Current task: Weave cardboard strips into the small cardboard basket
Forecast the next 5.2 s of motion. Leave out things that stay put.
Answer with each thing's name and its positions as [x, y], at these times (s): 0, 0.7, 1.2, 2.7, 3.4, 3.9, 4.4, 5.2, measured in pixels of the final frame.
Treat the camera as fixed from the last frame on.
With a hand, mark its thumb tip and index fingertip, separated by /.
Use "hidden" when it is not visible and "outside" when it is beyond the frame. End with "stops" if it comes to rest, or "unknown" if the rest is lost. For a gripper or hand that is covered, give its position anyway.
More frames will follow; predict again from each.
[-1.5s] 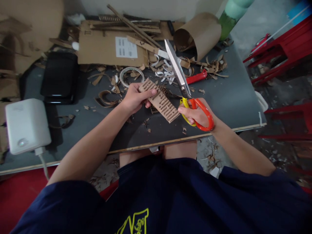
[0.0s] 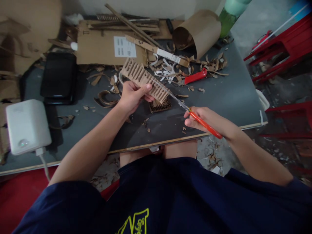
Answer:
wide corrugated cardboard piece: [145, 81] [146, 82] [148, 84] [146, 81] [146, 81] [147, 84] [145, 83] [152, 87]
left hand: [154, 86]/[150, 92] [153, 87]/[149, 93] [156, 91]/[152, 93] [154, 88]/[149, 92] [153, 88]/[148, 93] [154, 92]/[150, 94] stops
right hand: [178, 123]/[187, 121] [179, 123]/[189, 122] [181, 121]/[196, 125] [179, 123]/[188, 122] [180, 123]/[188, 122] [182, 119]/[196, 123] [180, 119]/[193, 123] [185, 116]/[199, 123]

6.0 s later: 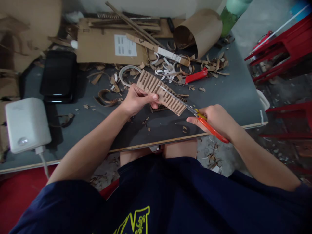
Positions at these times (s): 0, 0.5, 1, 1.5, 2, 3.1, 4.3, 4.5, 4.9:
scissors with red and yellow handles: [192, 110] [189, 113] [188, 116] [185, 113] [185, 113] [188, 114] [185, 110] [184, 108] [179, 110]
wide corrugated cardboard piece: [161, 93] [165, 101] [163, 102] [164, 101] [163, 100] [166, 101] [167, 104] [166, 104] [166, 107]
left hand: [159, 98]/[154, 100] [161, 101]/[157, 102] [159, 102]/[154, 103] [159, 99]/[155, 101] [159, 99]/[155, 101] [162, 102]/[157, 103] [164, 103]/[160, 104] [163, 104]/[159, 104] [167, 108]/[164, 108]
right hand: [183, 119]/[203, 124] [182, 127]/[191, 125] [179, 123]/[193, 127] [179, 122]/[192, 126] [180, 123]/[188, 122] [179, 123]/[192, 124] [180, 127]/[194, 117] [180, 124]/[190, 114] [171, 122]/[186, 116]

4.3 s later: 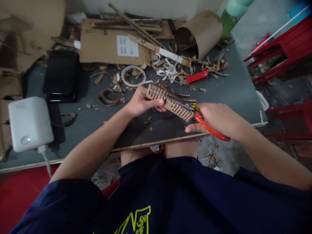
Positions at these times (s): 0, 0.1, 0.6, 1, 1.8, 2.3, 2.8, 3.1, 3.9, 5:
scissors with red and yellow handles: [189, 108] [188, 106] [183, 108] [180, 103] [204, 73] [208, 84] stops
wide corrugated cardboard piece: [170, 103] [169, 103] [169, 106] [168, 104] [131, 63] [126, 52] [121, 56] stops
thin corrugated cardboard strip: hidden hidden hidden hidden hidden [135, 67] [154, 72] [161, 76] [150, 62] [147, 69]
left hand: [167, 102]/[162, 103] [166, 103]/[162, 103] [170, 107]/[166, 107] [168, 104]/[164, 105] [128, 58]/[121, 69] [135, 60]/[125, 59] [147, 73]/[149, 79] [162, 88]/[160, 98] [158, 87]/[153, 87] [164, 90]/[157, 91]
right hand: [182, 126]/[195, 117] [182, 123]/[191, 113] [174, 121]/[188, 115] [174, 112]/[189, 115] [194, 86]/[206, 97] [213, 81]/[214, 77] [168, 75]/[163, 75] [162, 92]/[154, 92] [160, 95]/[155, 92] [162, 93]/[160, 93]

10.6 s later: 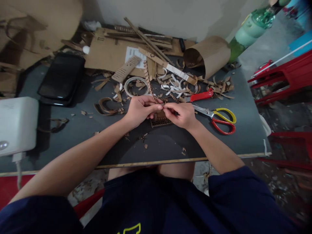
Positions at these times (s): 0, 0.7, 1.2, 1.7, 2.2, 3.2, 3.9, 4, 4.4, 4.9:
thin corrugated cardboard strip: [148, 83] [150, 85] [149, 85] [149, 84] [148, 84] [150, 82] [154, 85] [153, 86] [156, 91] [162, 101]
right hand: [164, 109]/[162, 109] [164, 110]/[163, 110] [164, 110]/[162, 109] [164, 110]/[162, 109] [164, 109]/[162, 108] [165, 109]/[163, 110] [166, 112]/[164, 112] [166, 110]/[164, 112] [168, 104]/[168, 106] [164, 107]/[165, 109]

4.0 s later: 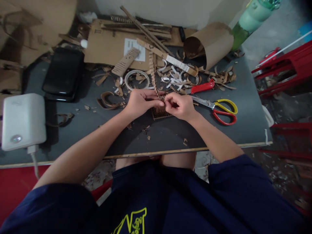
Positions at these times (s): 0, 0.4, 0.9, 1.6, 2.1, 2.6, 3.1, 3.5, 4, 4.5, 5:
thin corrugated cardboard strip: [153, 77] [156, 82] [163, 93] [163, 93] [160, 81] [162, 80] [163, 78] [163, 80] [164, 83] [166, 80] [166, 84]
left hand: [167, 102]/[161, 96] [164, 98]/[160, 97] [162, 99]/[164, 99] [161, 97]/[164, 97] [159, 95]/[161, 95] [160, 96]/[163, 96] [160, 97]/[163, 96] [158, 97]/[161, 97] [161, 96]/[163, 95] stops
right hand: [167, 102]/[165, 103] [169, 95]/[169, 98] [165, 99]/[166, 101] [166, 99]/[165, 100] [164, 97]/[161, 93] [165, 97]/[161, 94] [165, 97]/[161, 94] [164, 99]/[160, 96] [165, 97]/[163, 96] stops

